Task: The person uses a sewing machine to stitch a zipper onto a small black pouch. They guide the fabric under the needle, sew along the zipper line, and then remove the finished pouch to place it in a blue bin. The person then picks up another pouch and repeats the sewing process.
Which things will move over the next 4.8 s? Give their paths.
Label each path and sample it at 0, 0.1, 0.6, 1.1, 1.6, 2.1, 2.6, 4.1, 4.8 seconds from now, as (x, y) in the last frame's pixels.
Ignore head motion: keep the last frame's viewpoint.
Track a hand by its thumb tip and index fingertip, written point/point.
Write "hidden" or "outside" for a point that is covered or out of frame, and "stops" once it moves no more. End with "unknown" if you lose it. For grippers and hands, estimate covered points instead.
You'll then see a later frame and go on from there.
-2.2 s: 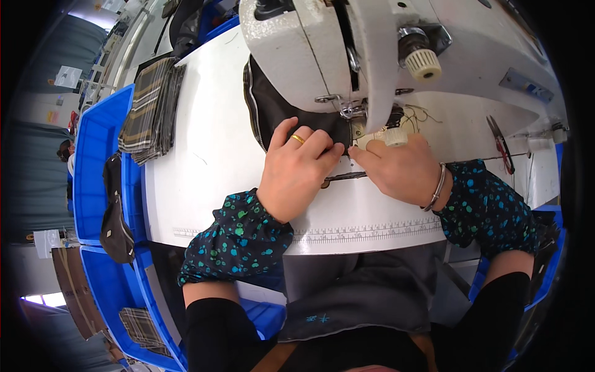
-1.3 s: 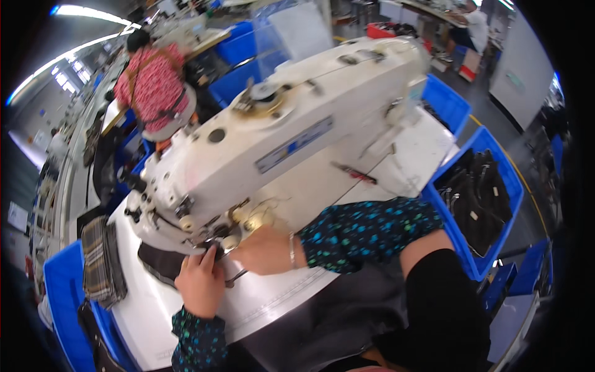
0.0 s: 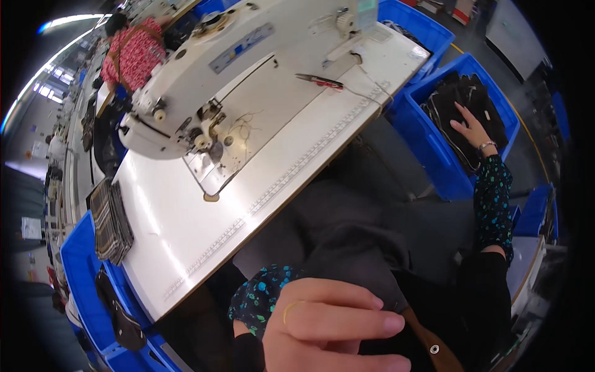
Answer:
black zippered pouch: (126, 325) (126, 325) (126, 325) (126, 325) (126, 325) (126, 325) (121, 320) (265, 290) (188, 250)
plaid fabric panel: (107, 219) (107, 219) (107, 219) (111, 211) (164, 223) (192, 222) (180, 228) (151, 224) (151, 224)
left hand: outside (362, 361)/(355, 364) (184, 216)/(175, 202) (124, 223)/(122, 228) (182, 201)/(189, 201) (148, 261)/(130, 264) (131, 317)/(130, 319) (270, 296)/(277, 294) (168, 308)/(157, 296)
right hand: (453, 124)/(458, 102) (453, 130)/(457, 106) (437, 107)/(436, 97) (305, 180)/(296, 173) (291, 198)/(276, 190) (263, 210)/(253, 198) (254, 205)/(233, 199) (273, 298)/(282, 281) (263, 220)/(261, 208)

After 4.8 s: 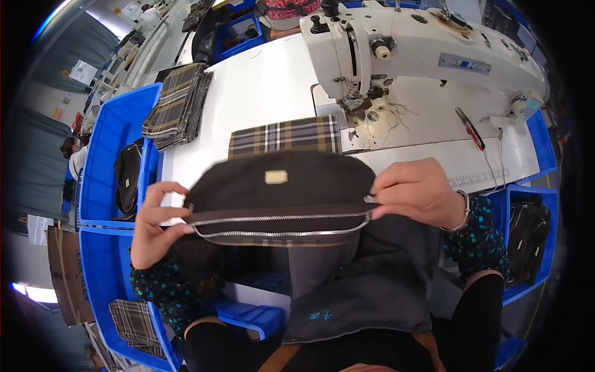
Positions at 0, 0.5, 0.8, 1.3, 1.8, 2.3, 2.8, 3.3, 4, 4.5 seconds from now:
black zippered pouch: (281, 197) (293, 152) (307, 152) (306, 157) (308, 154) (308, 155) (310, 154) (310, 153) (308, 156) (310, 151)
plaid fabric panel: (284, 139) (284, 139) (343, 150) (341, 147) (344, 144) (348, 145) (350, 142) (349, 141) (343, 142) (337, 135)
left hand: (195, 236)/(191, 218) (305, 128)/(297, 112) (317, 145)/(299, 133) (330, 133)/(326, 126) (329, 132)/(327, 127) (333, 128)/(324, 122) (334, 128)/(327, 121) (335, 127)/(326, 121) (335, 127)/(325, 118) (337, 119)/(335, 109)
right hand: (377, 214)/(384, 203) (350, 173)/(344, 167) (356, 183)/(353, 177) (356, 190)/(355, 183) (356, 171)/(349, 157) (351, 172)/(347, 158) (355, 173)/(347, 157) (355, 171)/(347, 155) (354, 171)/(347, 155) (359, 162)/(351, 146)

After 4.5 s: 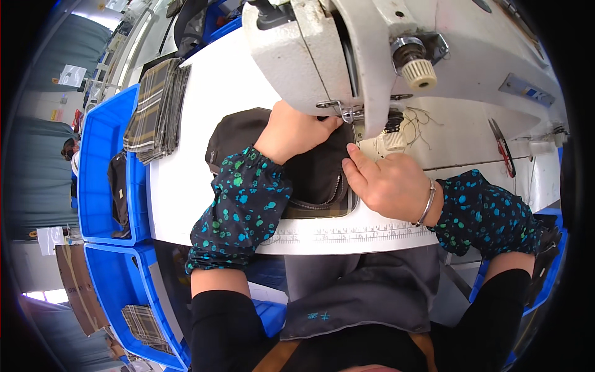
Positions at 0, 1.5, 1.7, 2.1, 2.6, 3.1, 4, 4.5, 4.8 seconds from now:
black zippered pouch: (299, 172) (266, 149) (263, 148) (264, 147) (264, 146) (261, 133) (256, 135) (255, 151) (252, 150)
left hand: (337, 121)/(334, 106) (345, 163)/(347, 146) (345, 163)/(345, 147) (344, 163)/(347, 147) (348, 160)/(348, 148) (333, 158)/(341, 142) (331, 154)/(345, 140) (335, 148)/(340, 137) (328, 152)/(339, 136)
right hand: (362, 179)/(353, 161) (364, 196)/(356, 174) (363, 197)/(356, 174) (361, 198)/(354, 175) (360, 196)/(354, 176) (361, 183)/(354, 165) (357, 183)/(353, 167) (360, 171)/(354, 158) (355, 175)/(357, 169)

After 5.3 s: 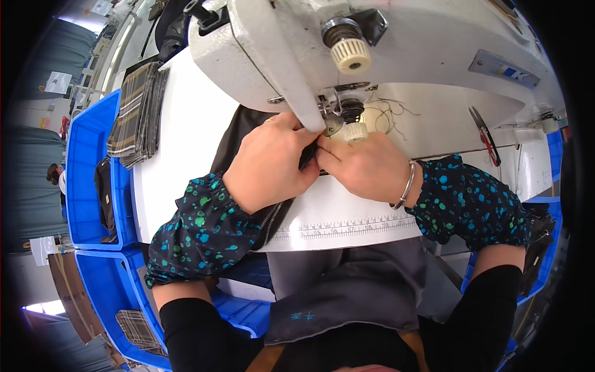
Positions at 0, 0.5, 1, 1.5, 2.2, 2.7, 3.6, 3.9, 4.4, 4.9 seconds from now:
black zippered pouch: (237, 149) (281, 205) (277, 212) (274, 215) (287, 211) (268, 172) (285, 179) (282, 179) (261, 152) (238, 138)
plaid fabric panel: hidden (310, 206) (309, 222) (308, 221) (328, 216) (321, 206) (308, 189) (319, 191) (291, 183) (286, 129)
left hand: (310, 161)/(316, 132) (303, 145)/(295, 136) (301, 159)/(306, 146) (294, 170)/(316, 150) (309, 159)/(319, 139) (312, 180)/(321, 160) (307, 150)/(313, 126) (303, 155)/(301, 124) (250, 102)/(232, 99) (303, 170)/(319, 144)
right hand: (337, 166)/(327, 155) (336, 157)/(336, 152) (331, 188)/(331, 183) (339, 198)/(342, 189) (341, 181)/(340, 171) (345, 217)/(343, 198) (339, 186)/(338, 174) (325, 159)/(322, 138) (333, 197)/(339, 192) (341, 181)/(338, 176)

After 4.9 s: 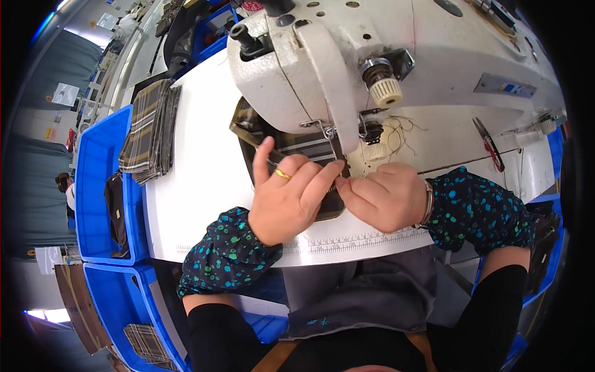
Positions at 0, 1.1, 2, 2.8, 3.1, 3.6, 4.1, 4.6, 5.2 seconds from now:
black zippered pouch: (256, 158) (261, 179) (253, 144) (263, 139) (262, 141) (248, 165) (236, 171) (245, 175) (244, 175)
plaid fabric panel: (302, 149) (298, 159) (256, 123) hidden hidden (270, 133) (261, 138) stops
left hand: (319, 188)/(334, 162) (329, 215)/(341, 202) (318, 168)/(332, 157) (314, 174)/(333, 156) (314, 174)/(332, 154) (323, 168)/(325, 157) (312, 174)/(323, 155) (318, 178)/(330, 151) (317, 182)/(328, 156)
right hand: (355, 197)/(352, 192) (358, 235)/(345, 213) (350, 188)/(333, 166) (351, 187)/(340, 168) (353, 186)/(342, 166) (353, 172)/(354, 170) (344, 202)/(334, 187) (345, 210)/(332, 197) (344, 206)/(338, 189)

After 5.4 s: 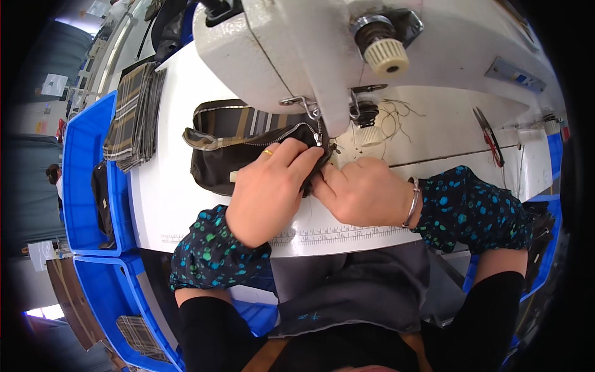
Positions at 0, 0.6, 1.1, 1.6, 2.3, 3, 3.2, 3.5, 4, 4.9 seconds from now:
black zippered pouch: (231, 165) (229, 169) (232, 172) (235, 165) (236, 161) (233, 153) (229, 151) (236, 156) (233, 142) (230, 143)
plaid fabric panel: (249, 121) (246, 125) (247, 130) (234, 126) (229, 125) (221, 119) (216, 117) hidden hidden hidden
left hand: (292, 183)/(318, 151) (301, 176)/(315, 151) (322, 171)/(328, 152) (303, 168)/(321, 141) (314, 166)/(324, 139) (305, 164)/(317, 130) (303, 164)/(313, 148) (315, 172)/(325, 155) (311, 147)/(323, 127) (306, 147)/(318, 128)
right hand: (332, 191)/(328, 176) (340, 187)/(341, 153) (339, 202)/(337, 184) (342, 188)/(341, 172) (342, 189)/(340, 170) (340, 182)/(340, 165) (342, 192)/(340, 174) (341, 198)/(337, 180) (341, 173)/(335, 154) (341, 186)/(334, 164)

